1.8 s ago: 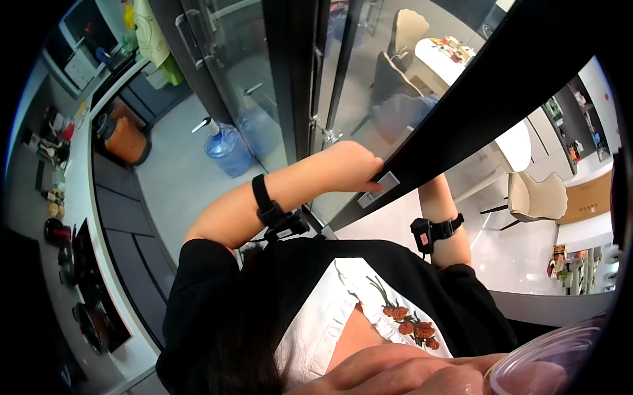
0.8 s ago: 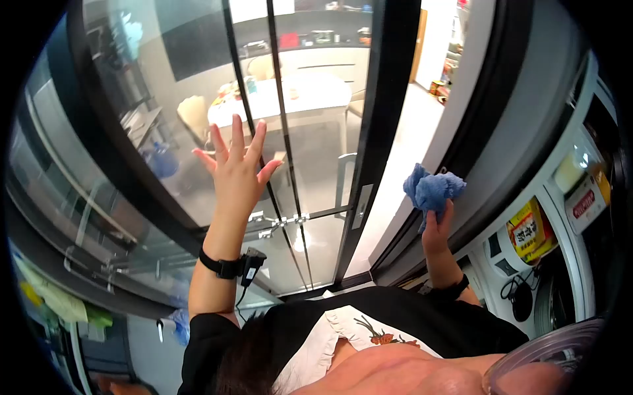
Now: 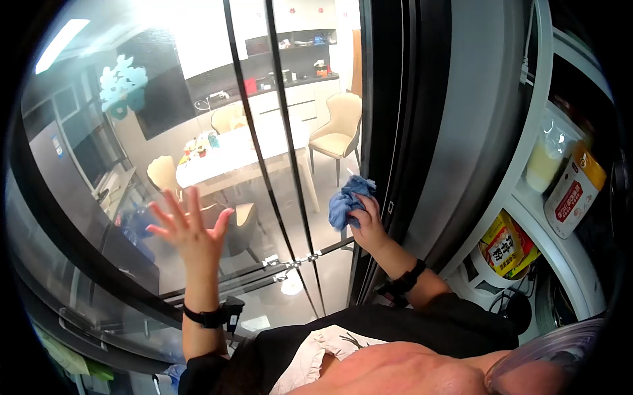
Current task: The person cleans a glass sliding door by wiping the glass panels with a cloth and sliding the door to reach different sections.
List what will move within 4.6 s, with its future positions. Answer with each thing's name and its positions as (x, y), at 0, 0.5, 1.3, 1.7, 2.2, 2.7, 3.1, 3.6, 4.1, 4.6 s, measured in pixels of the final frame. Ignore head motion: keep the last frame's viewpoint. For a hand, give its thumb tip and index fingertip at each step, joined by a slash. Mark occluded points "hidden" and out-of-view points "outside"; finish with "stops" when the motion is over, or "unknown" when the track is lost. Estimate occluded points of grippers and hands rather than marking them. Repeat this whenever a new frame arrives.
blue cleaning cloth: (350, 201) (340, 194) (166, 85) outside hidden hidden hidden hidden outside (73, 45)
black-framed glass sliding door: (223, 158) (232, 159) (205, 138) stops
left hand: (232, 211)/(199, 184) (256, 206)/(223, 176) (197, 249)/(180, 228) (198, 249)/(182, 227) stops
right hand: (350, 220)/(349, 210) (335, 213)/(335, 205) (184, 107)/(174, 117) outside unknown

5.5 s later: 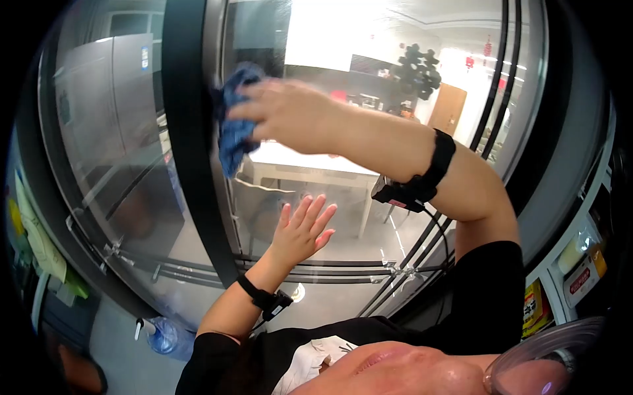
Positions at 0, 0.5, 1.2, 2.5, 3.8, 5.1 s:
blue cleaning cloth: (237, 117) (370, 42) (505, 16) hidden (294, 174) hidden

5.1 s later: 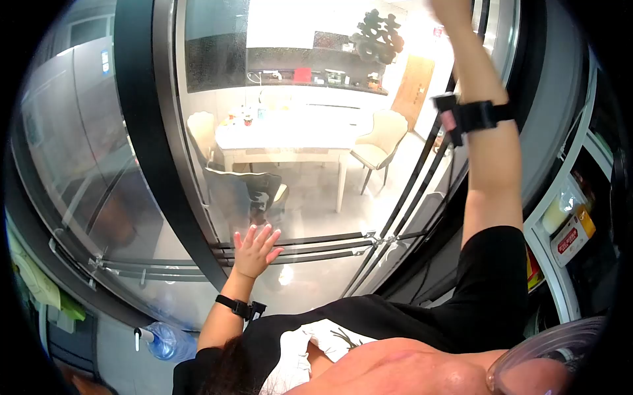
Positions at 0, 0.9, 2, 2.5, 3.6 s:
blue cleaning cloth: hidden hidden hidden (388, 68) (493, 70)
right hand: outside outside (454, 13)/outside (385, 97)/(381, 83) (480, 75)/(485, 67)

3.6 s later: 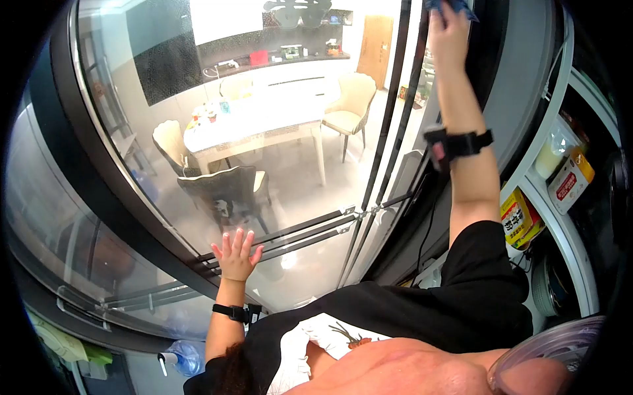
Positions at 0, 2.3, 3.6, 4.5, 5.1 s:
blue cleaning cloth: (450, 9) hidden (431, 95) (392, 164) (369, 200)
right hand: (436, 16)/(441, 6) (452, 48)/(454, 35) (428, 102)/(433, 91) (432, 46)/(432, 31) (374, 201)/(366, 193)

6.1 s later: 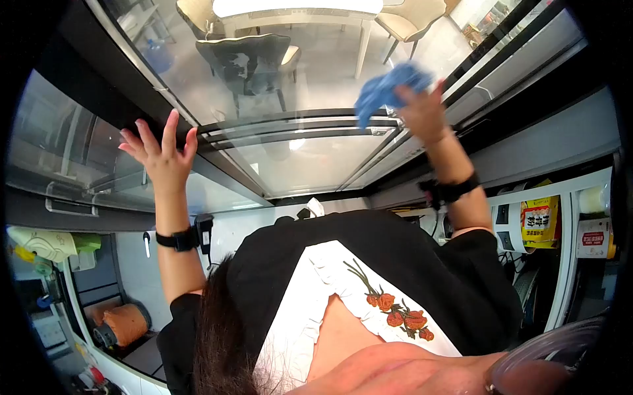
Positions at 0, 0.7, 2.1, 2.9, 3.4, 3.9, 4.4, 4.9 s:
blue cleaning cloth: (390, 91) (323, 135) outside (251, 112) outside (229, 133) (223, 132) (216, 130)
left hand: (193, 128)/(179, 111) (185, 129)/(180, 111) (184, 131)/(181, 113) (183, 131)/(181, 113) (182, 132)/(179, 115) (181, 137)/(173, 118) (174, 142)/(166, 123) (173, 142)/(166, 123)
right hand: (396, 102)/(381, 92) (332, 146)/(319, 140) (442, 3)/outside (277, 120)/(267, 115) (277, 20)/outside (249, 140)/(245, 141) (148, 8)/(134, 9) (233, 140)/(233, 142)

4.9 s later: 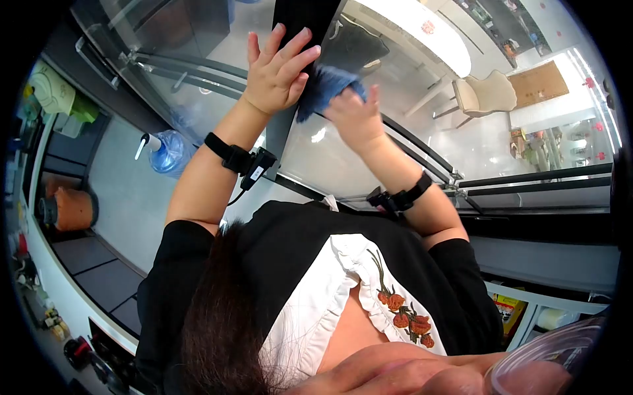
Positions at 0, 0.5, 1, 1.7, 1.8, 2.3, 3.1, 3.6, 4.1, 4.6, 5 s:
blue cleaning cloth: (327, 89) (336, 110) (343, 127) (483, 179) (477, 173) (460, 158) (479, 215) (517, 227) (454, 214) (442, 214) (580, 176)
left hand: (307, 70)/(320, 48) (315, 77)/(339, 62) (319, 86)/(337, 70) (354, 134)/(381, 136) (379, 161)/(405, 161) (455, 181)/(474, 167) (465, 218)/(475, 219) (523, 219)/(544, 223) (443, 218)/(455, 219) (432, 214)/(440, 218) (580, 178)/(591, 181)

